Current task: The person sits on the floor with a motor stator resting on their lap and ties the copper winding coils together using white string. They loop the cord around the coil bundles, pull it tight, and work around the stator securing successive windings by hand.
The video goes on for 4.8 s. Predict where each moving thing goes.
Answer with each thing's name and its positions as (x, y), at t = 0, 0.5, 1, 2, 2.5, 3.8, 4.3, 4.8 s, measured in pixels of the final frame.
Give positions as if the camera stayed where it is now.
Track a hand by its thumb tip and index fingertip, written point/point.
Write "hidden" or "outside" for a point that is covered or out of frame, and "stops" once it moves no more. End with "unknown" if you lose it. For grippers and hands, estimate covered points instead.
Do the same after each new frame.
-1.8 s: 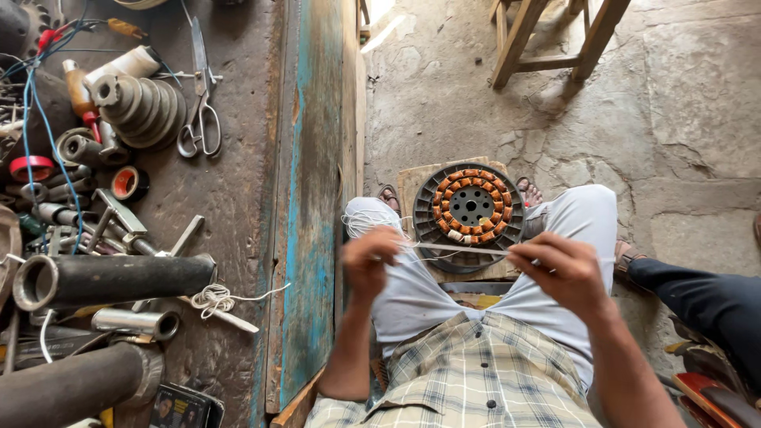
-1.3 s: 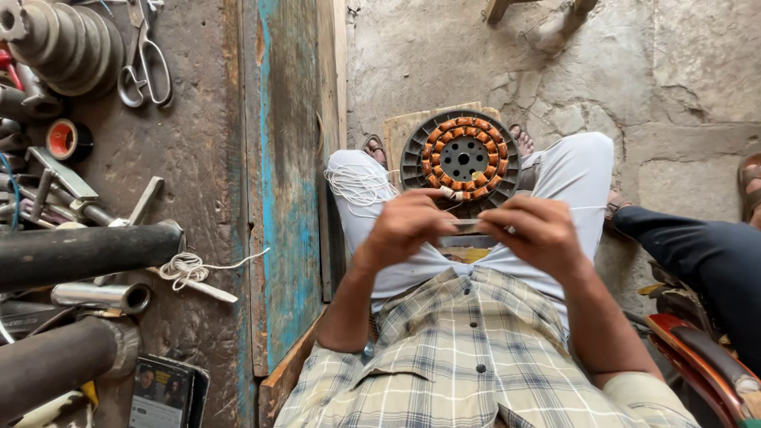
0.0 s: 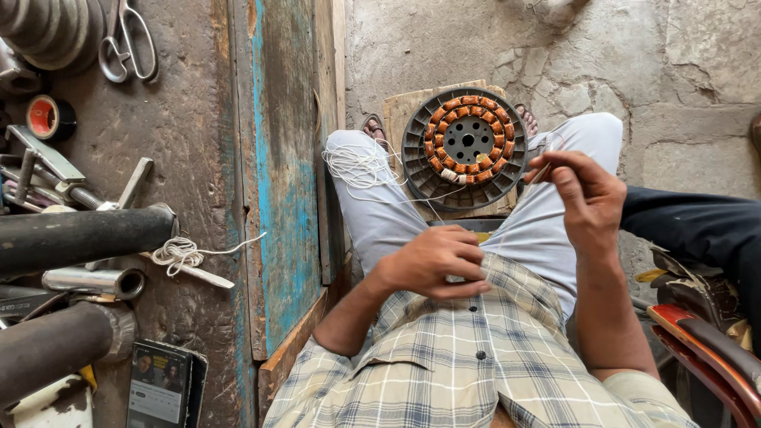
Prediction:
long white binding string: (366, 170) (363, 168) (361, 168) (361, 167) (363, 167) (366, 168) (459, 223) (470, 183)
left hand: (487, 291)/(475, 283) (457, 213)/(458, 194) (447, 208)/(442, 201) (465, 206)/(455, 192) (463, 205)/(460, 194) (473, 211)/(470, 204) (490, 282)/(497, 274) (437, 206)/(464, 212)
right hand: (556, 167)/(550, 154) (498, 209)/(488, 201) (540, 169)/(541, 162) (502, 181)/(512, 181) (502, 178)/(512, 178) (478, 176)/(480, 159) (494, 276)/(489, 234) (699, 124)/(736, 109)

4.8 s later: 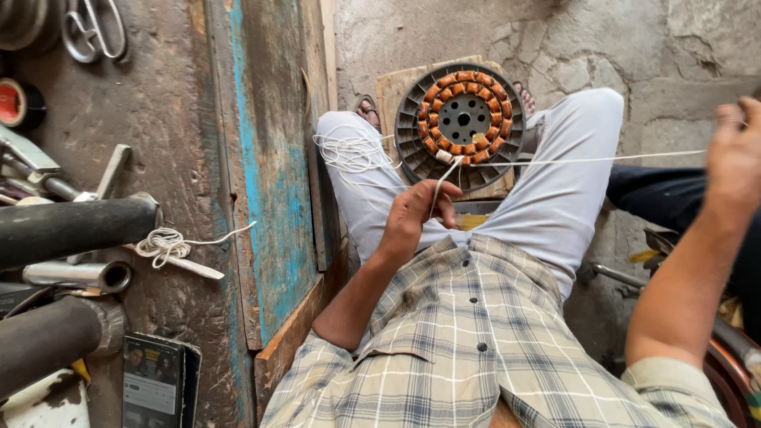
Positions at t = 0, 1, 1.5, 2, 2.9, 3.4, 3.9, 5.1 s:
long white binding string: (464, 165) (458, 176) (466, 171) (481, 166) (518, 148) (515, 148) (487, 162) (506, 168)
left hand: (430, 190)/(457, 195) (453, 210)/(464, 207) (454, 204)/(465, 201) (454, 205)/(465, 200) (451, 206)/(462, 203) (454, 207)/(463, 202) (450, 210)/(459, 209) (455, 217)/(463, 215)
right hand: (699, 98)/(738, 82) (510, 181)/(526, 115) (528, 157)/(527, 111) (574, 135)/(604, 68) (720, 52)/(691, 69) (711, 58)/(678, 76) (684, 64)/(650, 88) outside/(756, 76)

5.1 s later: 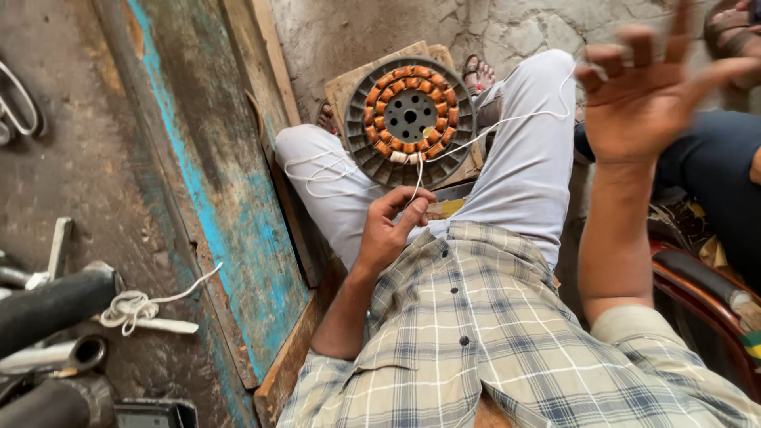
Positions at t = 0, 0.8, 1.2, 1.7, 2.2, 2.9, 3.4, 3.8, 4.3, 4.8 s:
long white binding string: (464, 145) (439, 148) (486, 127) (470, 126) (487, 110) (491, 123) (496, 113) (417, 150) (446, 121) (436, 113)
left hand: (424, 204)/(433, 201) (435, 192)/(444, 185) (432, 191)/(441, 186) (424, 189)/(433, 181) (422, 194)/(432, 185) (422, 192)/(432, 185) (423, 195)/(434, 187) (409, 164)/(432, 156) (417, 164)/(414, 132) (427, 164)/(419, 132)
right hand: (738, 78)/(679, 5) (482, 163)/(473, 128) (570, 64)/(596, 4) (609, 19)/(619, 1) (599, 36)/(591, 31) (560, 67)/(577, 13) (582, 47)/(611, 9) (432, 170)/(426, 159) (438, 164)/(447, 163) (430, 141)/(440, 134)

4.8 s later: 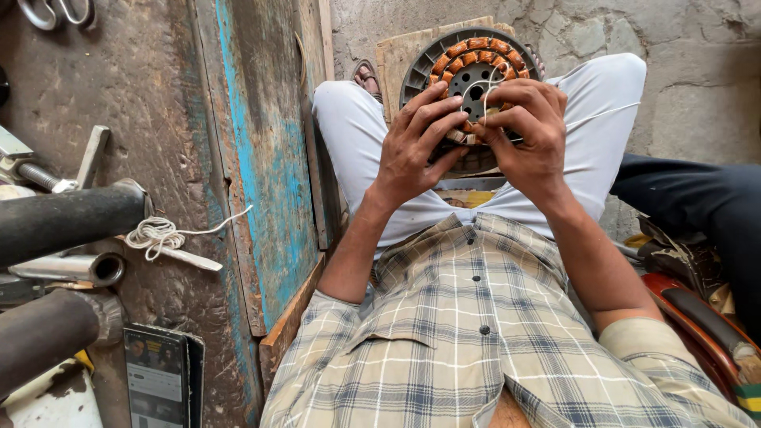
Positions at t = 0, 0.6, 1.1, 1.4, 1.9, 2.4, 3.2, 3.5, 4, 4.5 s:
long white binding string: (487, 97) (486, 96) (487, 94) (486, 91) (498, 97) (571, 127) (501, 190) (486, 177) (514, 165) (540, 152)
left hand: (463, 150)/(465, 115) (458, 147)/(477, 142) (471, 149)/(475, 139) (470, 148)/(474, 136) (471, 146)/(472, 138) (471, 145)/(473, 135) (471, 146)/(471, 131) (464, 149)/(470, 135) (467, 146)/(475, 133) (468, 142)/(478, 132)
right hand: (474, 126)/(487, 121) (476, 123)/(486, 119) (477, 117)/(487, 117) (478, 111)/(487, 112) (552, 91)/(567, 55) outside/(747, 79) (501, 209)/(481, 206) (511, 174)/(492, 205) (461, 192)/(463, 203) (482, 181)/(473, 199)

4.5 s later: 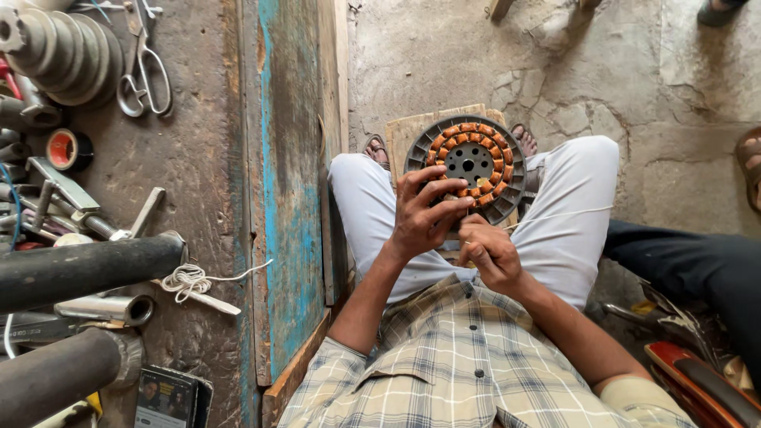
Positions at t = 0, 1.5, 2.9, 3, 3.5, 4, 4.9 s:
long white binding string: (523, 221) (470, 213) (463, 218) (466, 209) (487, 194) (441, 180) (424, 184)
left hand: (462, 210)/(469, 202) (463, 209)/(466, 196) (472, 265)/(468, 238) (475, 279)/(467, 232) (350, 197)/(337, 183) (314, 181)/(324, 181) (471, 264)/(476, 217)
right hand: (472, 245)/(467, 262) (492, 246)/(481, 265) (569, 231)/(574, 227) (511, 258)/(515, 249) (580, 182)/(586, 179) (573, 179)/(582, 173) (471, 239)/(477, 226)

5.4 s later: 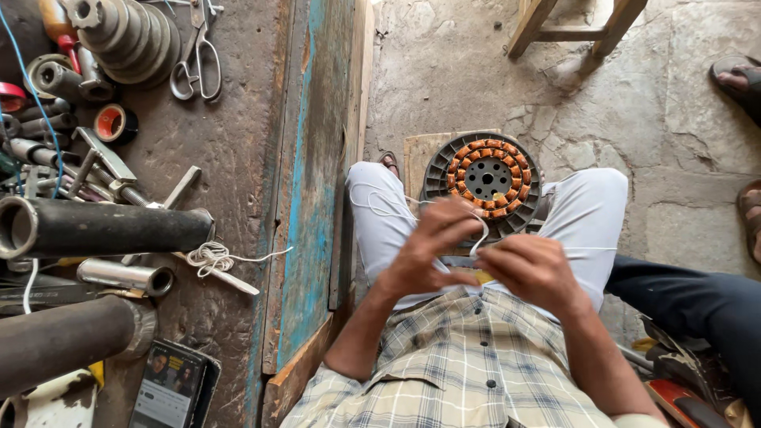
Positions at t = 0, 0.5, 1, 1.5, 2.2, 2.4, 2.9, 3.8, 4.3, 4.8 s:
long white binding string: (416, 204) (432, 220) (431, 203) (419, 208) (415, 199) (390, 203) (410, 201) (394, 204) (422, 195) (402, 208)
left hand: (473, 283)/(471, 231) (396, 204)/(353, 175) (336, 188)/(340, 179) (342, 195)/(361, 189) (347, 184)/(344, 177) (468, 262)/(463, 209) (362, 182)/(356, 172) (486, 273)/(490, 236) (454, 232)/(435, 187) (375, 200)/(374, 197)
right hand: (485, 268)/(489, 256) (508, 244)/(517, 236) (528, 223)/(533, 215) (537, 224)/(543, 215) (550, 215)/(557, 208) (489, 253)/(493, 243) (557, 225)/(565, 219) (493, 266)/(498, 255) (516, 240)/(520, 232) (536, 225)/(542, 218)

